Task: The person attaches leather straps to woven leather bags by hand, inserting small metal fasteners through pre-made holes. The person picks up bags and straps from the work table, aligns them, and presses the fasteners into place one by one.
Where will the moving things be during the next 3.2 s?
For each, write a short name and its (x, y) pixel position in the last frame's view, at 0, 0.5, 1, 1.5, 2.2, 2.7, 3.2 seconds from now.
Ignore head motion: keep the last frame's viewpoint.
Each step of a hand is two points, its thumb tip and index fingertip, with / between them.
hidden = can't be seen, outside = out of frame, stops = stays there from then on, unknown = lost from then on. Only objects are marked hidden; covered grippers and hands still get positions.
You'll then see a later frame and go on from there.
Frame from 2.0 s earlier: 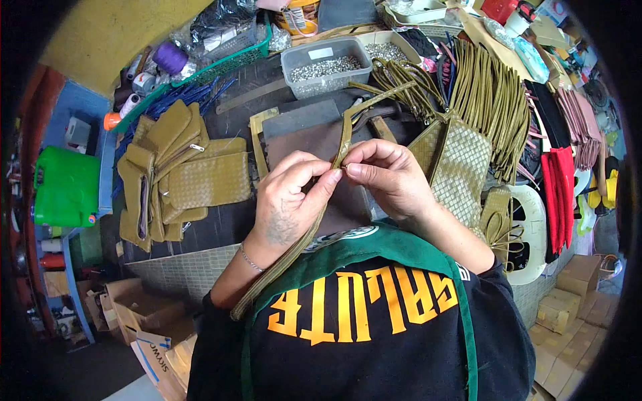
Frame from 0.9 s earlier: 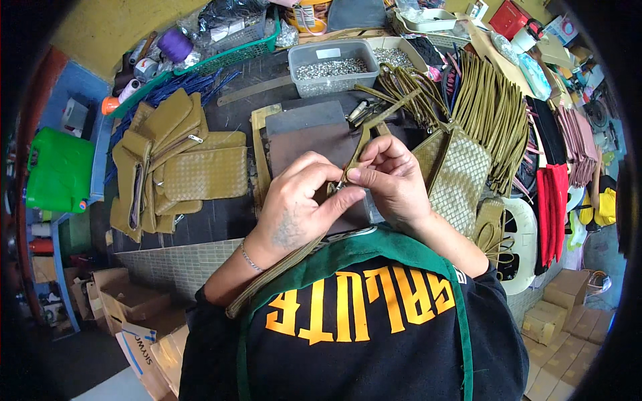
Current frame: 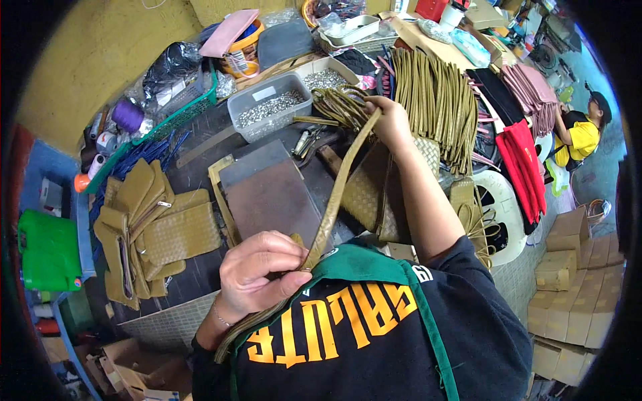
olive woven leather pouch: (251, 321) (249, 319) (266, 277) (248, 317) stops
olive leather strap: (341, 180) (371, 186) (285, 175) (414, 147) (414, 220) (417, 231) (422, 246)
left hand: (313, 276)/(301, 264) (318, 294)/(314, 278) (244, 291)/(251, 284) (309, 260)/(306, 246) (299, 252)/(293, 240) (300, 251)/(290, 240) (297, 248)/(292, 231)
right hand: (368, 105)/(367, 101) (396, 107)/(383, 98) (341, 139)/(334, 133) (302, 190)/(284, 191) (321, 227)/(318, 216) (319, 235)/(319, 226) (320, 253)/(318, 231)

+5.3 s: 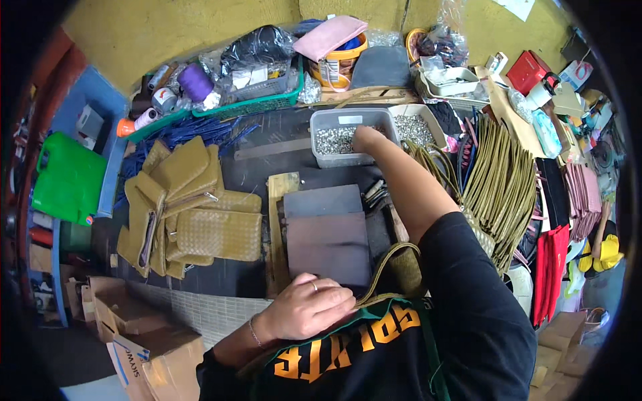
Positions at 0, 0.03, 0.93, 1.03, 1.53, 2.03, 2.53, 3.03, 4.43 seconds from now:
olive woven leather pouch: (276, 351) (277, 351) (261, 358) (258, 359) (256, 354) (257, 354) (275, 344) (275, 346) (282, 331)
olive leather strap: (396, 247) (395, 245) (414, 336) (414, 339) (409, 345) (409, 341) (465, 301) (458, 264) (495, 268)
left hand: (345, 314)/(352, 301) (346, 313)/(352, 301) (352, 325)/(360, 318) (350, 329)/(360, 322) (348, 330)/(359, 322) (348, 327)/(356, 319) (353, 308)/(349, 296) (362, 311)/(361, 278) (378, 312)/(377, 305)
right hand: (352, 151)/(356, 147) (352, 151)/(356, 147) (373, 311)/(367, 308) (374, 316)/(367, 314) (374, 326)/(369, 318) (375, 326)/(369, 316) (359, 305)/(357, 294) (352, 297)/(349, 287) (455, 284)/(449, 269)

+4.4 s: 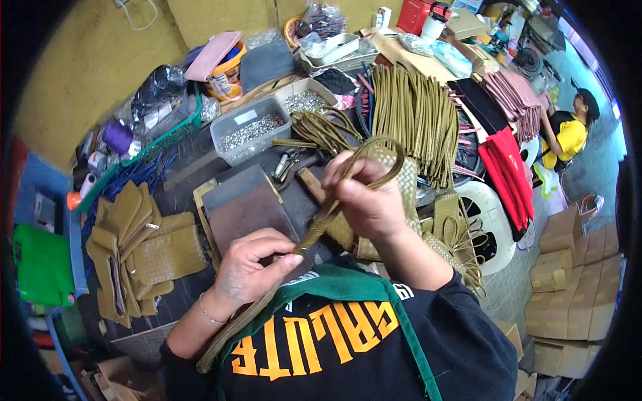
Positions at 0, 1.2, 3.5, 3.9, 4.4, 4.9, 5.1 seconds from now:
olive woven leather pouch: (241, 321) (375, 196) stops
olive leather strap: (386, 160) (316, 138) hidden hidden hidden hidden hidden
olive woven leather pouch: (171, 256) (173, 249) (252, 296) (257, 288) (291, 269) (277, 276) (274, 279)
left hand: (295, 257)/(292, 251) (180, 246)/(173, 233) (276, 216)/(302, 246) (277, 218)/(305, 244) (292, 235)/(293, 242) (270, 238)/(272, 251) (275, 242)/(283, 249)
right hand: (340, 189)/(332, 181) (351, 135)/(357, 112) outside (295, 226)/(297, 213) (312, 213)/(318, 199) (437, 143)/(444, 148) (437, 143)/(443, 146)

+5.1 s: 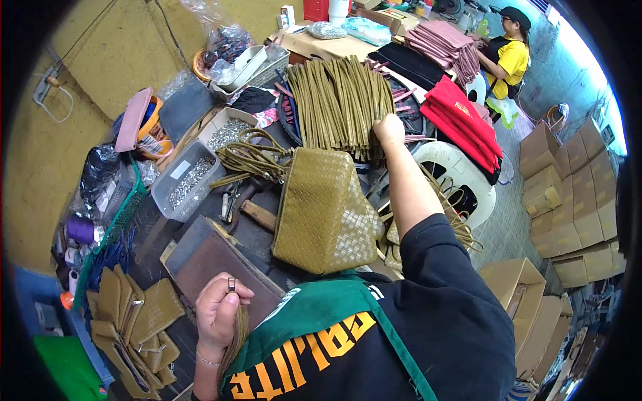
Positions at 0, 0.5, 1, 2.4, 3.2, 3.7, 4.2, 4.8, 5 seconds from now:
olive woven leather pouch: (237, 336) (237, 337) (236, 334) (238, 362) (247, 345) (244, 338) (237, 325) (234, 320) (239, 332)
olive leather strap: hidden hidden (386, 140) (272, 197) (286, 197) (305, 176) (304, 183) (280, 198) (302, 209)
left hand: (233, 295)/(246, 297) (238, 296)/(250, 296) (235, 297)/(245, 286) (289, 292)/(277, 294) (281, 296)/(274, 298) (258, 286)/(262, 290) (216, 264)/(231, 267) (213, 287)/(211, 281) (238, 299)/(238, 299)
right hand: (377, 123)/(384, 123) (379, 123)/(381, 121) (388, 116)/(389, 112) (272, 163)/(257, 163) (303, 98)/(308, 88) (363, 83)/(366, 74) (400, 103)/(403, 97) (377, 125)/(375, 115) (378, 118)/(376, 110)

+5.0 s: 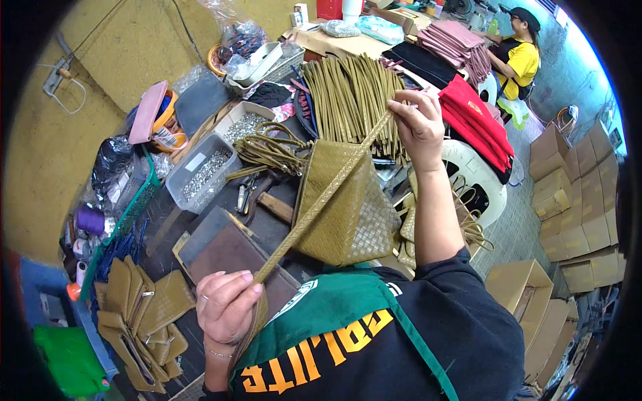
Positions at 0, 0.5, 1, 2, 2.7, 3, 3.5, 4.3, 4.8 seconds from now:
olive woven leather pouch: (255, 321) (254, 329) (241, 318) (243, 333) (245, 334) (244, 335) (245, 335) (215, 334) (218, 351)
olive leather strap: (323, 197) (328, 195) (294, 127) (245, 206) (259, 199) (260, 207) (255, 203) (176, 252) (175, 237)
left hand: (255, 288)/(256, 287) (266, 289)/(265, 290) (185, 250)/(222, 229) (255, 277)/(257, 268) (255, 266)/(252, 261) (260, 271)/(252, 263) (258, 270)/(253, 266) (200, 302)/(202, 305) (194, 272)/(194, 275)
right hand: (395, 112)/(393, 103) (394, 110)/(394, 101) (350, 150)/(340, 148) (261, 237)/(256, 231) (263, 228)/(263, 230) (258, 243)/(255, 239) (251, 250)/(252, 248) (235, 117)/(239, 114) (257, 129)/(262, 125)

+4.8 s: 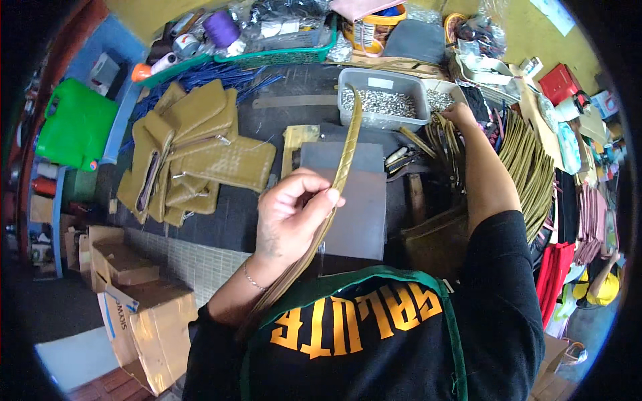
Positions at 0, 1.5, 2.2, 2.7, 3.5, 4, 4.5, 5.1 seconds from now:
olive woven leather pouch: (281, 286) (296, 272) (291, 297) (299, 299) (296, 307) (297, 304) (296, 312) (273, 342)
olive leather strap: (350, 145) (358, 159) (378, 153) (394, 163) (411, 170) (428, 174) (431, 166) (488, 244)
small metal rivet: hidden hidden hidden (370, 217) (374, 217) (377, 217) (375, 239) (375, 249)
left hand: (333, 194)/(332, 197) (333, 209)/(331, 211) (349, 205)/(347, 201) (362, 216)/(359, 210) (371, 231)/(366, 219) (372, 227)/(365, 221) (371, 244)/(365, 241) (374, 297)/(374, 291)
right hand: (440, 112)/(445, 112) (437, 120)/(442, 118) (384, 215)/(377, 207) (379, 218)/(376, 208) (380, 219)/(390, 209) (387, 219)/(381, 204) (407, 195)/(405, 167) (471, 136)/(465, 120)

